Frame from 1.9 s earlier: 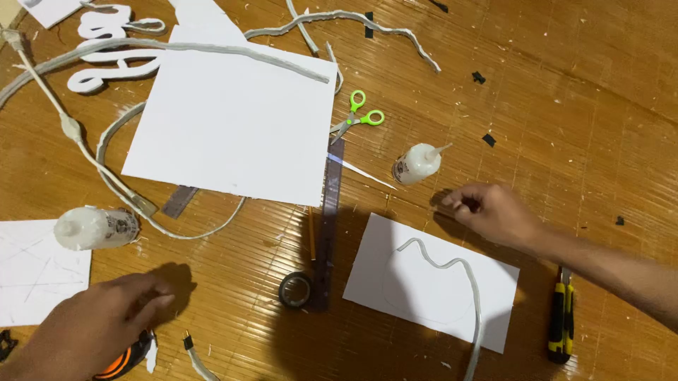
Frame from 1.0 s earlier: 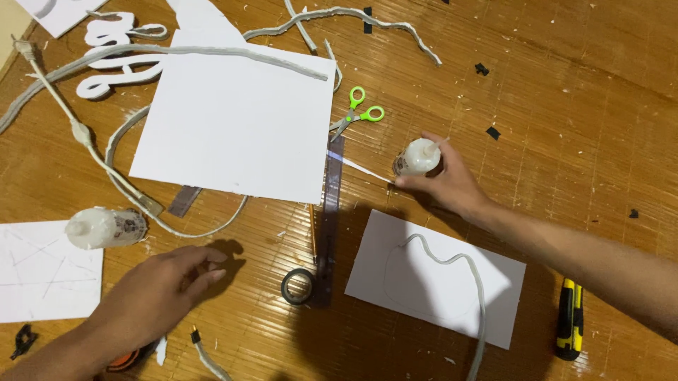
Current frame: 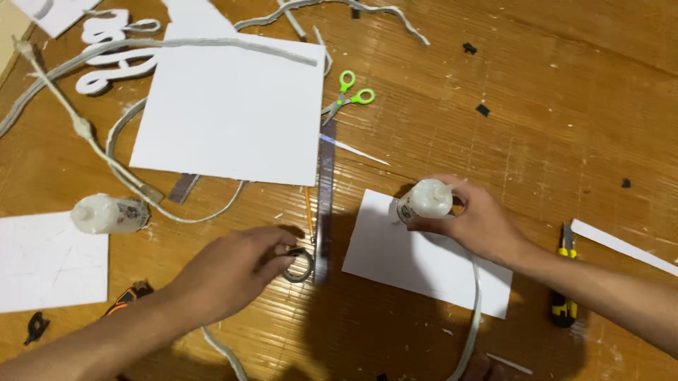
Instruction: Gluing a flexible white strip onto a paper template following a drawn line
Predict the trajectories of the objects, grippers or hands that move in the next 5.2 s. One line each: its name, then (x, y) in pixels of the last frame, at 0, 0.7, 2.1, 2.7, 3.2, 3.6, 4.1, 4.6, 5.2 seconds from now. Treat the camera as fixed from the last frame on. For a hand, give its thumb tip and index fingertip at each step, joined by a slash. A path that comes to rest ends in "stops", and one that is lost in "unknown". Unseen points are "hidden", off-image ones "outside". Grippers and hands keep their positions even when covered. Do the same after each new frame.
glue bottle with long nozzle: (426, 201) (461, 248) (440, 303) (444, 300) (445, 299) (445, 297) (447, 268) (412, 149) (432, 151)
white paper template with drawn outline: (427, 257) (427, 257) (427, 257) (427, 257) (427, 257) (427, 257) (437, 241) (436, 222) (430, 227)
flexible white strip with plug end: (478, 302) (478, 302) (478, 334) (480, 333) (480, 331) (482, 333) (495, 332) (500, 308) (483, 307)
left hand: (292, 263)/(292, 252) (448, 283)/(445, 210) (455, 323)/(435, 288) (459, 319)/(435, 289) (459, 316)/(435, 287) (461, 316)/(435, 286) (470, 290)/(454, 251) (426, 166)/(405, 128) (444, 163)/(413, 110)
right hand: (410, 227)/(412, 191) (448, 272)/(475, 226) (480, 282)/(483, 277) (481, 282)/(485, 276) (482, 282)/(484, 276) (483, 282)/(484, 276) (495, 271)/(495, 267) (493, 231)/(494, 228) (487, 244)/(487, 240)

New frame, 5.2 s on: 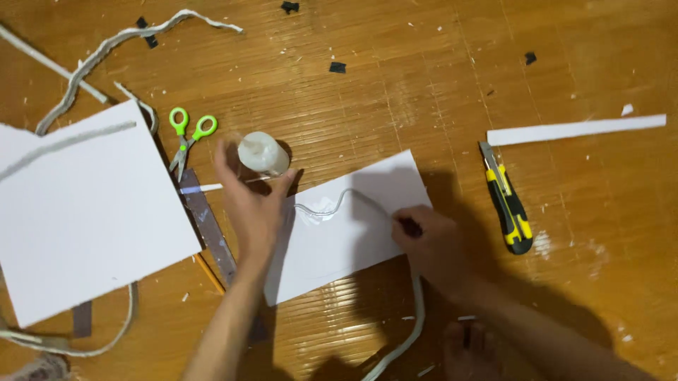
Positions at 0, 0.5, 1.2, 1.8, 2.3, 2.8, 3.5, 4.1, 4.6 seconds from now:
white paper template with drawn outline: (341, 226) (365, 245) (321, 279) stops
flexible white strip with plug end: (417, 291) (441, 313) (392, 316) (370, 281) (367, 285) (369, 287) (366, 285) stops
left hand: (299, 169)/(224, 137) (290, 283)/(261, 262) (405, 312)/(379, 313) (378, 292)/(370, 296) (378, 305)/(371, 305) (372, 300)/(376, 307) (371, 292)/(369, 293) (368, 296)/(364, 297) (371, 296)/(367, 307)
right hand: (395, 221)/(398, 214) (417, 262)/(409, 242) (376, 260)/(358, 245) (346, 254)/(354, 241) (358, 264)/(358, 247) (365, 273)/(361, 248) (365, 281)/(367, 254) (370, 266)/(359, 269) (373, 264)/(347, 266)

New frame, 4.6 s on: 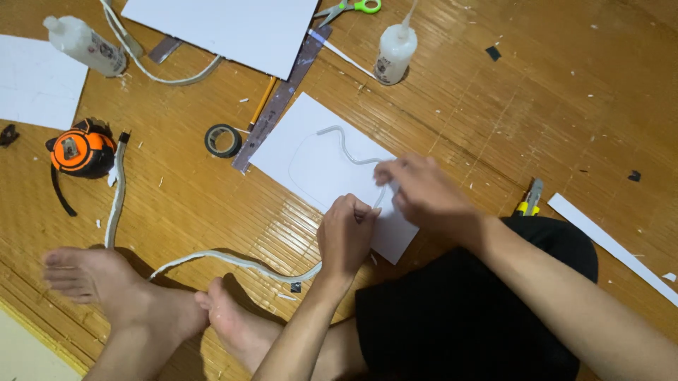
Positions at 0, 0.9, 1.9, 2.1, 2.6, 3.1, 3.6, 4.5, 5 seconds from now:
right hand: (401, 194)/(382, 178) (392, 210)/(376, 198) (385, 166)/(356, 135) (396, 163)/(362, 132) (405, 237)/(395, 213) (406, 229)/(404, 228) (420, 231)/(414, 229) (419, 231)/(424, 230) (412, 227)/(413, 226)

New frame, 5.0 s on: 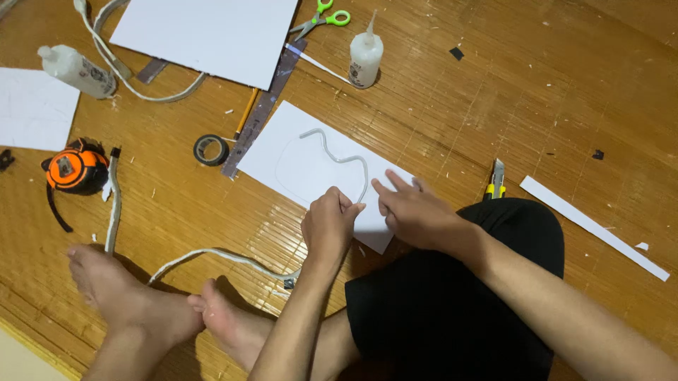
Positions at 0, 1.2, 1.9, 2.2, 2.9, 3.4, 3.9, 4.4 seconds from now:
flexible white strip with plug end: (361, 197) (349, 202) (349, 201) (347, 195) (349, 205) (348, 202) (362, 196) (360, 196)
left hand: (363, 207)/(350, 213) (346, 202)/(342, 212) (339, 190)/(337, 208) (352, 198)/(345, 209) (355, 204)/(339, 212) (341, 195)/(340, 208) (361, 203)/(345, 208) (359, 204)/(343, 207)
right hand: (389, 214)/(391, 213) (339, 192)/(351, 152) (334, 191)/(353, 152) (336, 176)/(339, 140) (289, 166)/(307, 133) (318, 173)/(307, 152) (364, 184)/(357, 180) (360, 183)/(353, 180)

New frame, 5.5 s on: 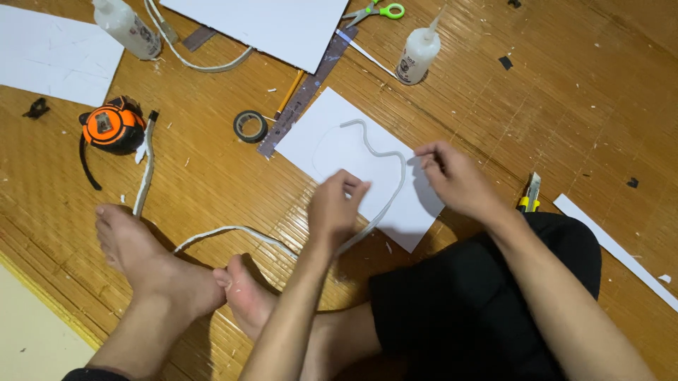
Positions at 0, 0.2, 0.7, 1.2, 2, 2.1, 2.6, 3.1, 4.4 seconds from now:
flexible white strip with plug end: (379, 217) (379, 217) (379, 217) (379, 217) (379, 217) (384, 214) (391, 205) (391, 202) (389, 199)
left hand: (372, 185)/(361, 189) (334, 174)/(324, 174) (242, 207)/(227, 199) (170, 164)/(172, 199) (511, 301)/(451, 304) (385, 229)/(377, 216) (380, 219)/(378, 212) (371, 227)/(385, 211) (387, 204)/(389, 204)
right hand: (429, 165)/(415, 154) (432, 162)/(422, 152) (433, 172)/(425, 157) (435, 154)/(431, 143) (444, 156)/(437, 147) (439, 165)/(429, 147) (402, 181)/(408, 179) (402, 183)/(408, 182) (401, 189)/(399, 192)

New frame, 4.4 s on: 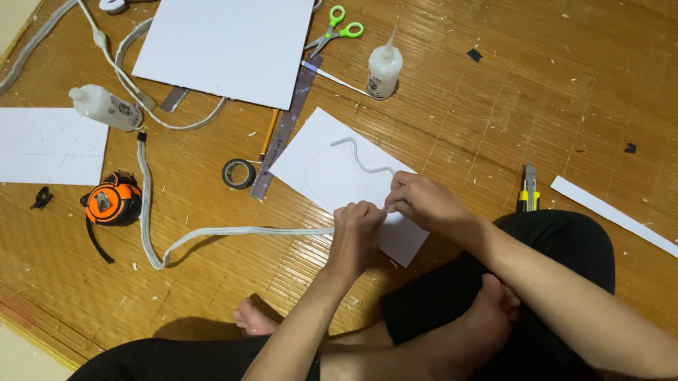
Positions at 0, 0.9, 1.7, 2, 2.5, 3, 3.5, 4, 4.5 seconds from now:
white paper template with drawn outline: (355, 186) (359, 185) (364, 183) (362, 185) (377, 193) stops
flexible white strip with plug end: (383, 214) (375, 214) (382, 212) (382, 213) (408, 215) (399, 220) (379, 225) (384, 223) (393, 229)
left hand: (381, 221)/(382, 221) (368, 217)/(368, 217) (367, 225)/(368, 230) (372, 220)/(369, 227) (404, 213)/(403, 224) (393, 226)/(397, 217) (360, 186)/(356, 182) (379, 238)/(371, 221) (379, 233)/(374, 235)
right hand: (390, 206)/(388, 208) (388, 210)/(386, 207) (401, 180)/(396, 168) (414, 180)/(408, 172) (413, 210)/(404, 175) (412, 215)/(406, 175) (429, 150)/(422, 136) (411, 124)/(404, 113) (423, 200)/(424, 201)

